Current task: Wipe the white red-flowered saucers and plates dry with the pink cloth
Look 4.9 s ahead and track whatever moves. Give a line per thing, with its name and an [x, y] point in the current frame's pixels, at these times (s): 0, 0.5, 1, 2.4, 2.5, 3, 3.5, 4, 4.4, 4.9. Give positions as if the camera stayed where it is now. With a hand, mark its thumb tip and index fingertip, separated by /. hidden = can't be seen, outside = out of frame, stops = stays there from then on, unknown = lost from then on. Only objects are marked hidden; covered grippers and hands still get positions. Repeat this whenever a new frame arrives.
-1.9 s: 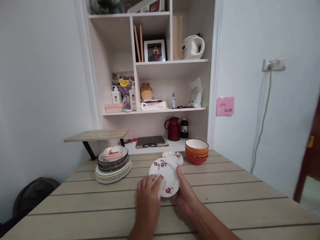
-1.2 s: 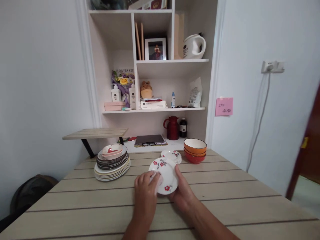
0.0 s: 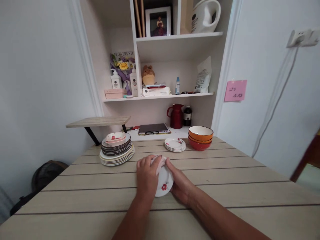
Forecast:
white red-flowered saucer: [159, 177] [165, 161] [160, 171] [166, 164] [167, 162] [167, 162] [160, 171] [161, 168] [165, 164] [161, 171]
pink cloth: [160, 163] [160, 165] [157, 163] [164, 167] [168, 169] [171, 170] [158, 162] [166, 168] [157, 165] [158, 164]
left hand: [155, 164]/[160, 156] [156, 165]/[160, 158] [153, 164]/[158, 156] [159, 174]/[164, 161] [162, 178]/[167, 161] [166, 177]/[173, 168] [153, 169]/[159, 158] [161, 173]/[168, 166] [154, 171]/[158, 164] [151, 170]/[156, 161]
right hand: [165, 158]/[155, 164] [176, 151]/[163, 153] [168, 156]/[156, 160] [175, 152]/[164, 155] [176, 151]/[165, 154] [178, 150]/[163, 155] [168, 155]/[157, 161] [171, 154]/[157, 160] [174, 153]/[163, 156] [168, 155]/[157, 161]

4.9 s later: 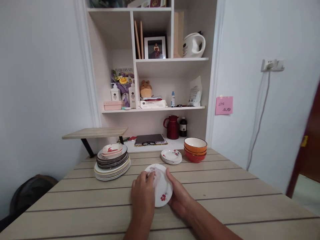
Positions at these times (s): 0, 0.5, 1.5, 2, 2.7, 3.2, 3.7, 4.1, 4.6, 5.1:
white red-flowered saucer: [158, 185] [160, 180] [157, 187] [164, 175] [157, 185] [159, 179] [157, 193] [156, 187] [159, 180] [162, 177]
pink cloth: [155, 177] [166, 186] [161, 183] [158, 182] [150, 178] [166, 189] [158, 181] [149, 176] [168, 190] [154, 179]
left hand: [148, 184]/[154, 174] [160, 192]/[167, 184] [152, 188]/[160, 176] [152, 186]/[158, 179] [145, 184]/[149, 174] [160, 191]/[168, 184] [151, 185]/[159, 177] [143, 182]/[147, 172] [161, 193]/[170, 183] [149, 185]/[153, 177]
right hand: [165, 169]/[154, 174] [169, 166]/[156, 172] [164, 171]/[153, 177] [172, 165]/[161, 168] [165, 169]/[153, 174] [170, 166]/[157, 172] [163, 171]/[151, 179] [164, 171]/[153, 176] [170, 166]/[156, 174] [171, 166]/[160, 168]

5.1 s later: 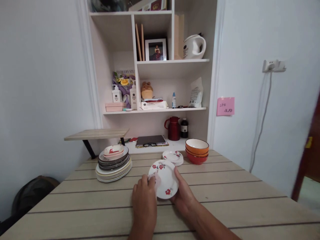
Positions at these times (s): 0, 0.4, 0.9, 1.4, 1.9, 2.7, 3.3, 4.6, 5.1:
white red-flowered saucer: [163, 179] [161, 181] [166, 177] [161, 184] [161, 184] [160, 185] [160, 185] [156, 192] [165, 175]
pink cloth: [155, 181] [158, 184] [167, 191] [155, 183] [157, 184] [153, 180] [154, 179] [161, 183] [168, 184]
left hand: [150, 187]/[154, 179] [151, 190]/[156, 177] [161, 196]/[167, 184] [150, 191]/[153, 178] [151, 191]/[156, 177] [147, 188]/[152, 175] [148, 186]/[154, 175] [159, 183]/[163, 177] [163, 187]/[167, 180]
right hand: [173, 168]/[162, 170] [170, 169]/[158, 172] [174, 166]/[163, 170] [169, 170]/[158, 173] [169, 170]/[157, 174] [167, 171]/[157, 173] [168, 170]/[157, 173] [165, 172]/[151, 179] [175, 165]/[162, 168]

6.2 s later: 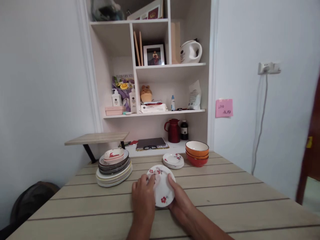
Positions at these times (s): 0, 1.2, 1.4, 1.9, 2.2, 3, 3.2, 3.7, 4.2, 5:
white red-flowered saucer: [161, 186] [169, 176] [166, 183] [161, 193] [161, 192] [165, 182] [160, 186] [161, 183] [162, 185] [156, 200]
pink cloth: [155, 181] [162, 184] [149, 181] [160, 184] [162, 181] [175, 192] [170, 191] [153, 182] [171, 190] [158, 185]
left hand: [150, 185]/[155, 176] [156, 188]/[162, 179] [142, 185]/[149, 174] [154, 190]/[162, 181] [155, 186]/[162, 177] [166, 196]/[175, 185] [161, 190]/[170, 182] [147, 189]/[152, 175] [166, 197]/[170, 177] [150, 188]/[158, 179]
right hand: [168, 174]/[159, 176] [177, 167]/[167, 168] [173, 170]/[162, 174] [167, 174]/[158, 181] [166, 175]/[157, 181] [174, 169]/[160, 175] [170, 171]/[156, 179] [171, 171]/[157, 174] [172, 170]/[158, 179] [163, 178]/[149, 185]

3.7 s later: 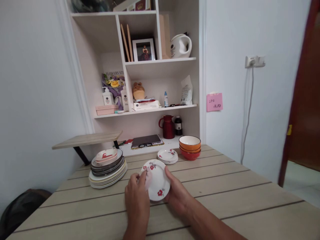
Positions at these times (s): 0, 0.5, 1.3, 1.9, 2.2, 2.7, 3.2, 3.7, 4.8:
white red-flowered saucer: [155, 180] [156, 182] [150, 198] [152, 186] [151, 193] [157, 179] [156, 184] [159, 182] [161, 177]
pink cloth: [147, 179] [165, 186] [152, 183] [165, 188] [147, 182] [165, 192] [145, 185] [144, 187] [148, 189]
left hand: [141, 187]/[146, 173] [160, 193]/[163, 174] [144, 186]/[152, 177] [158, 197]/[165, 181] [141, 188]/[147, 176] [158, 199]/[167, 186] [146, 184]/[146, 179] [139, 179]/[137, 174] [150, 183]/[151, 178]
right hand: [164, 167]/[151, 172] [166, 166]/[152, 176] [157, 175]/[143, 183] [164, 169]/[149, 178] [160, 172]/[147, 179] [167, 166]/[154, 174] [161, 172]/[153, 176] [163, 170]/[158, 174] [159, 179]/[158, 174]

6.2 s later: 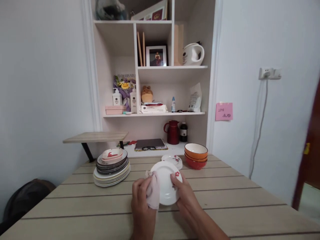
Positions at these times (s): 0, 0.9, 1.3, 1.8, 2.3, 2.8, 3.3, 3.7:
pink cloth: [153, 191] [166, 187] [154, 182] [156, 186] [143, 180] [153, 183] [151, 192] [151, 194]
left hand: [149, 191]/[148, 179] [167, 196]/[171, 183] [153, 185]/[156, 177] [155, 187]/[159, 182] [139, 176]/[139, 171] [151, 184]/[151, 173] [158, 185]/[154, 180] [156, 184]/[154, 178]
right hand: [170, 173]/[172, 168] [169, 176]/[168, 173] [167, 178]/[168, 174] [165, 179]/[166, 175] [169, 176]/[169, 170] [170, 176]/[169, 169] [168, 178]/[167, 172] [170, 175]/[170, 169]

